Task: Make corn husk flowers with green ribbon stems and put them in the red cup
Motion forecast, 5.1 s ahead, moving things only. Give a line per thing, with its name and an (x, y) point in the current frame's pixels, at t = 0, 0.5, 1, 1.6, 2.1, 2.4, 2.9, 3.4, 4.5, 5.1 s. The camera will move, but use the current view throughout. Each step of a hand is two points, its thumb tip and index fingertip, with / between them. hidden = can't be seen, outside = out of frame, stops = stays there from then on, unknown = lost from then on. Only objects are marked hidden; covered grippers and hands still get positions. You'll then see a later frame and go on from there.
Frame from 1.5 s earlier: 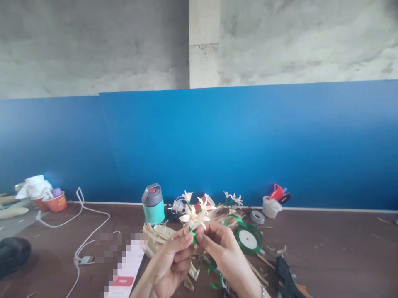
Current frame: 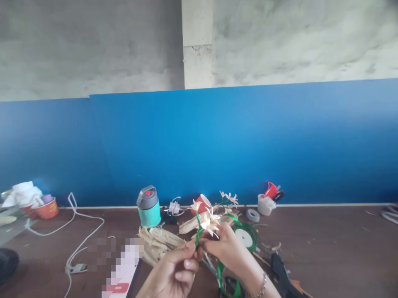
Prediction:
corn husk flower sprig with green stem: (203, 224) (186, 212) (198, 214) (201, 217) (203, 216) (204, 217) (202, 221) (193, 235) (195, 235) (192, 231)
strip of green ribbon: (222, 277) (183, 225) (181, 227) (194, 246) (197, 246) (196, 242) (195, 251) (198, 266) (201, 277) (202, 291)
left hand: (197, 248)/(195, 244) (184, 229)/(183, 227) (190, 234)/(190, 232) (187, 232)/(187, 226) (189, 239)/(193, 225) (190, 244)/(195, 230) (190, 238)/(188, 223) (196, 257)/(195, 257) (194, 259)/(196, 263) (197, 255)/(192, 258)
right hand: (201, 241)/(199, 248) (187, 233)/(185, 236) (188, 229)/(190, 238) (191, 230)/(195, 240) (195, 229)/(202, 241) (197, 234)/(206, 245) (202, 239)/(209, 251) (202, 254)/(206, 261) (201, 254)/(208, 262) (198, 251)/(202, 255)

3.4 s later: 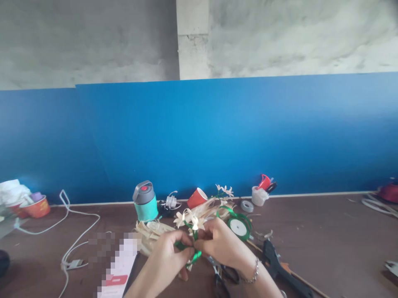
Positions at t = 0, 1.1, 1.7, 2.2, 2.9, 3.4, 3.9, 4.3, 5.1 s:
corn husk flower sprig with green stem: (191, 227) (192, 227) (190, 224) (178, 213) (173, 221) (167, 227) (159, 241) (170, 215) (169, 212)
strip of green ribbon: (196, 256) (198, 266) (200, 278) (193, 261) (180, 233) (177, 242) (178, 248) (183, 252) (187, 251)
left hand: (194, 247)/(192, 248) (192, 250)/(194, 253) (194, 246)/(190, 249) (187, 230)/(185, 236) (181, 238)/(178, 242) (178, 245)/(176, 251) (174, 255)/(168, 258) (181, 231)/(177, 234) (184, 224)/(181, 231)
right hand: (200, 244)/(204, 251) (199, 244)/(205, 251) (195, 242)/(200, 246) (187, 234)/(188, 241) (189, 243)/(186, 251) (185, 251)/(184, 257) (180, 270)/(179, 270) (183, 234)/(189, 246) (185, 228)/(186, 239)

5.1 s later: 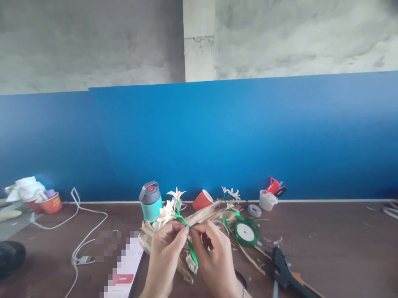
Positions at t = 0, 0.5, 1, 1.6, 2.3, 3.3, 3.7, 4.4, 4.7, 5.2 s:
strip of green ribbon: (193, 254) (189, 233) (189, 235) (199, 259) (198, 261) (199, 267) stops
left hand: (190, 226)/(188, 233) (191, 230)/(188, 240) (192, 236)/(190, 240) (193, 232)/(189, 236) (192, 230)/(190, 235) (190, 227)/(185, 239) (190, 226)/(181, 240) (189, 225)/(181, 238) (187, 225)/(180, 238) (189, 228)/(184, 238)
right hand: (192, 230)/(193, 241) (198, 242)/(196, 245) (193, 243)/(200, 252) (193, 234)/(197, 244) (191, 235)/(196, 244) (189, 237)/(193, 246) (188, 239)/(191, 246) (187, 239)/(188, 243) (190, 244)/(188, 246) (186, 242)/(186, 242)

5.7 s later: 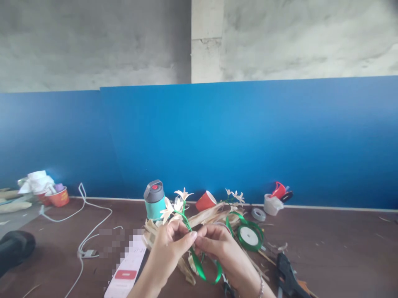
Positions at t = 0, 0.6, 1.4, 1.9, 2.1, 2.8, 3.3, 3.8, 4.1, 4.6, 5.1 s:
strip of green ribbon: (200, 271) (201, 262) (190, 261) (195, 266) (194, 265) (189, 269) (196, 271) (191, 265) (190, 268) (194, 262) (195, 263)
left hand: (196, 230)/(189, 241) (195, 228)/(190, 238) (193, 230)/(189, 235) (191, 225)/(192, 225) (194, 225)/(193, 230) (192, 227)/(186, 237) (195, 223)/(190, 235) (197, 226)/(198, 234) (199, 231)/(195, 240) (194, 229)/(188, 240) (195, 228)/(191, 238)
right hand: (193, 237)/(196, 246) (195, 231)/(199, 240) (198, 233)/(198, 244) (198, 231)/(199, 240) (199, 230)/(201, 241) (198, 232)/(197, 240) (200, 233)/(199, 244) (199, 235)/(199, 244) (199, 244)/(198, 245) (196, 235)/(200, 242) (198, 232)/(199, 243)

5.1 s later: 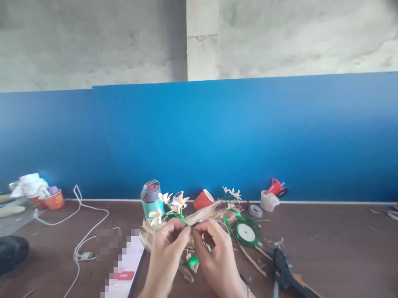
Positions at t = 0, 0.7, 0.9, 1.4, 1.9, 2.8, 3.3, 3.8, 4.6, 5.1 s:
strip of green ribbon: (192, 262) (183, 257) (185, 231) (190, 258) (196, 265) (191, 256) (186, 255) (188, 250) (193, 251) (187, 256)
left hand: (191, 227)/(188, 237) (195, 233)/(190, 242) (195, 234)/(191, 240) (190, 231)/(188, 234) (193, 227)/(187, 238) (193, 227)/(192, 236) (194, 236)/(191, 240) (188, 229)/(187, 230) (188, 227)/(186, 233) (192, 235)/(189, 240)
right hand: (195, 231)/(196, 242) (196, 246)/(195, 247) (194, 247)/(194, 245) (196, 237)/(200, 244) (194, 231)/(198, 240) (196, 227)/(197, 242) (196, 243)/(197, 247) (189, 232)/(193, 242) (196, 230)/(192, 227) (191, 242)/(195, 247)

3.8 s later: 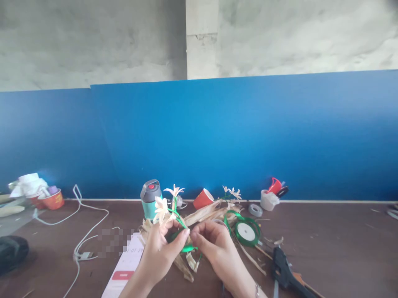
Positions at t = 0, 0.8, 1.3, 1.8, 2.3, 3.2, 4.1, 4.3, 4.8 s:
corn husk flower sprig with green stem: (172, 211) (174, 209) (178, 211) (177, 211) (172, 212) (194, 219) (195, 216) (194, 216) (192, 219)
strip of green ribbon: (188, 249) (193, 251) (187, 256) (186, 255) (198, 266) stops
left hand: (188, 229)/(186, 230) (188, 227)/(185, 233) (192, 235)/(188, 240) (190, 236)/(187, 241) (193, 230)/(189, 239) (204, 247)/(200, 252) (197, 243)/(197, 250) (201, 244)/(197, 250) (200, 248)/(199, 253)
right hand: (189, 232)/(193, 241) (196, 229)/(191, 227) (191, 242)/(194, 247) (192, 242)/(196, 246) (198, 234)/(198, 244) (196, 239)/(197, 240) (195, 231)/(202, 242) (195, 233)/(202, 243) (195, 237)/(201, 247)

